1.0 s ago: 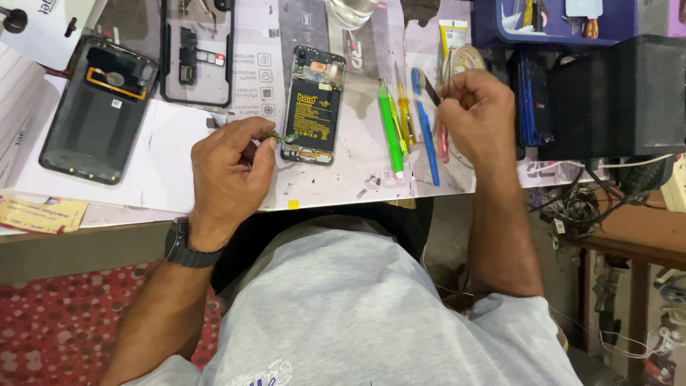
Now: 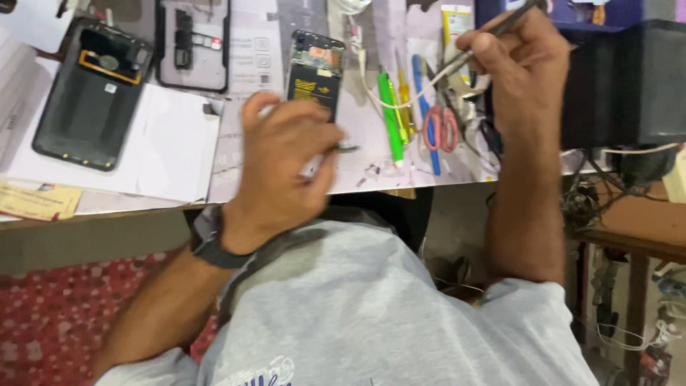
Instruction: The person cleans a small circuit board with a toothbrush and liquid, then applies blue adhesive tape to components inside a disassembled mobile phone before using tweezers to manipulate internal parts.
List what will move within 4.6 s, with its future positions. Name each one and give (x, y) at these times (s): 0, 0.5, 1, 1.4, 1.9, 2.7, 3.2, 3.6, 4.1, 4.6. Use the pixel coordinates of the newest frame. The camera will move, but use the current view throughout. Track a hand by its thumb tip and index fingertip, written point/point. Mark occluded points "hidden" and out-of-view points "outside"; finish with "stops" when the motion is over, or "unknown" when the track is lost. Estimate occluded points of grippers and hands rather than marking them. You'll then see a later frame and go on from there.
small green circuit board: (345, 148) (310, 140) (279, 133) (255, 128) (263, 147) (266, 149) (266, 147) (269, 130) (282, 133) (283, 132)
dark metal tweezers: (485, 41) (515, 62) (550, 86) (389, 133) (349, 140) (339, 131) (364, 131) (350, 145) (331, 123) (313, 131)
left hand: (331, 147)/(339, 135) (437, 77)/(444, 73) (350, 34)/(345, 41) (243, 122)/(245, 113) (249, 142)/(257, 131) (252, 144)/(260, 130) (253, 141)/(261, 128) (265, 134)/(259, 123) (271, 133)/(267, 122) (272, 132)/(265, 119)
right hand: (480, 31)/(485, 33) (655, 6)/outside (557, 95)/(553, 81) (371, 144)/(372, 131) (334, 135)/(339, 128) (316, 130)/(324, 127) (339, 132)/(340, 129) (334, 154)/(334, 141) (321, 138)/(316, 122) (310, 140)/(307, 128)

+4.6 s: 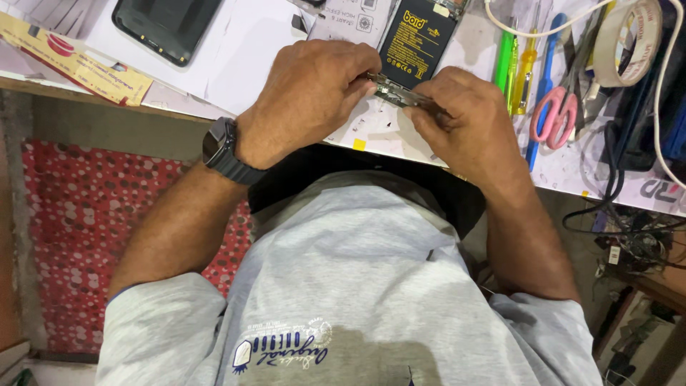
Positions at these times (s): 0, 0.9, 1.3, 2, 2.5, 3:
small green circuit board: (388, 92) (385, 78) (385, 77) (391, 88) stops
dark metal tweezers: (420, 101) (466, 107) (465, 104) (464, 112) (502, 111) (464, 101)
left hand: (377, 88)/(374, 71) (376, 87)/(378, 60) (377, 87)/(378, 59) (377, 91)/(383, 64) (374, 93)/(383, 69) (381, 98)/(389, 51)
right hand: (413, 110)/(416, 95) (434, 109)/(445, 106) (437, 106)/(450, 99) (444, 111)/(453, 106) (502, 109)/(495, 96) (451, 96)/(483, 40)

